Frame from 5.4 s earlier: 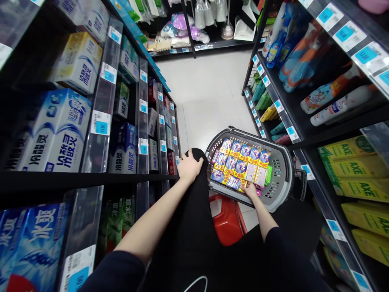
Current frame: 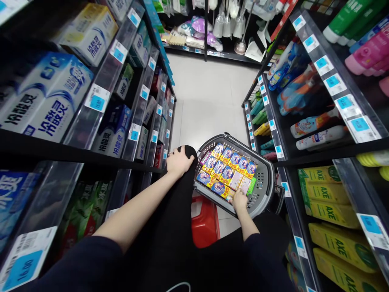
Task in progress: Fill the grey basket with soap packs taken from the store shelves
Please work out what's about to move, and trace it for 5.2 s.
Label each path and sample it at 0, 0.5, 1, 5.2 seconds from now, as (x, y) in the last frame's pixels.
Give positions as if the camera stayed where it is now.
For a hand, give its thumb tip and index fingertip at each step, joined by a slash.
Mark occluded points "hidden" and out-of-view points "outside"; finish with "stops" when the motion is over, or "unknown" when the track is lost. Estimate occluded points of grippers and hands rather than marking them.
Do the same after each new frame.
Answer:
right hand: (230, 201)/(238, 191) (231, 204)/(234, 194) (232, 201)/(242, 199) (254, 192)/(259, 189)

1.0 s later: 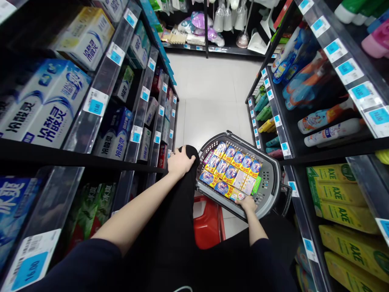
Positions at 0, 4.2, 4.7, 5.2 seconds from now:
right hand: (236, 201)/(247, 198) (258, 191)/(264, 188) (254, 192)/(259, 187) (252, 198)/(256, 192)

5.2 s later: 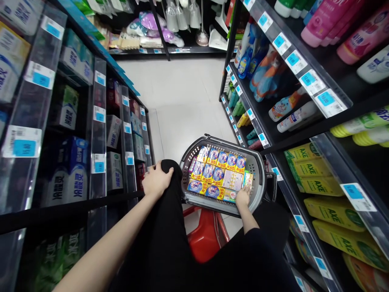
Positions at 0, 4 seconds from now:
left hand: (172, 166)/(161, 160) (179, 252)/(189, 220)

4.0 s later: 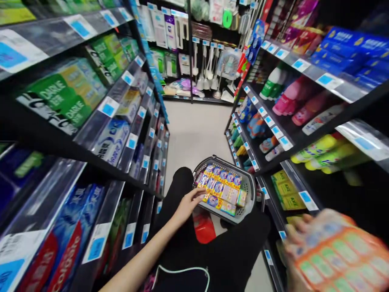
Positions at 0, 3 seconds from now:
left hand: (204, 198)/(207, 192) (219, 185)/(220, 179)

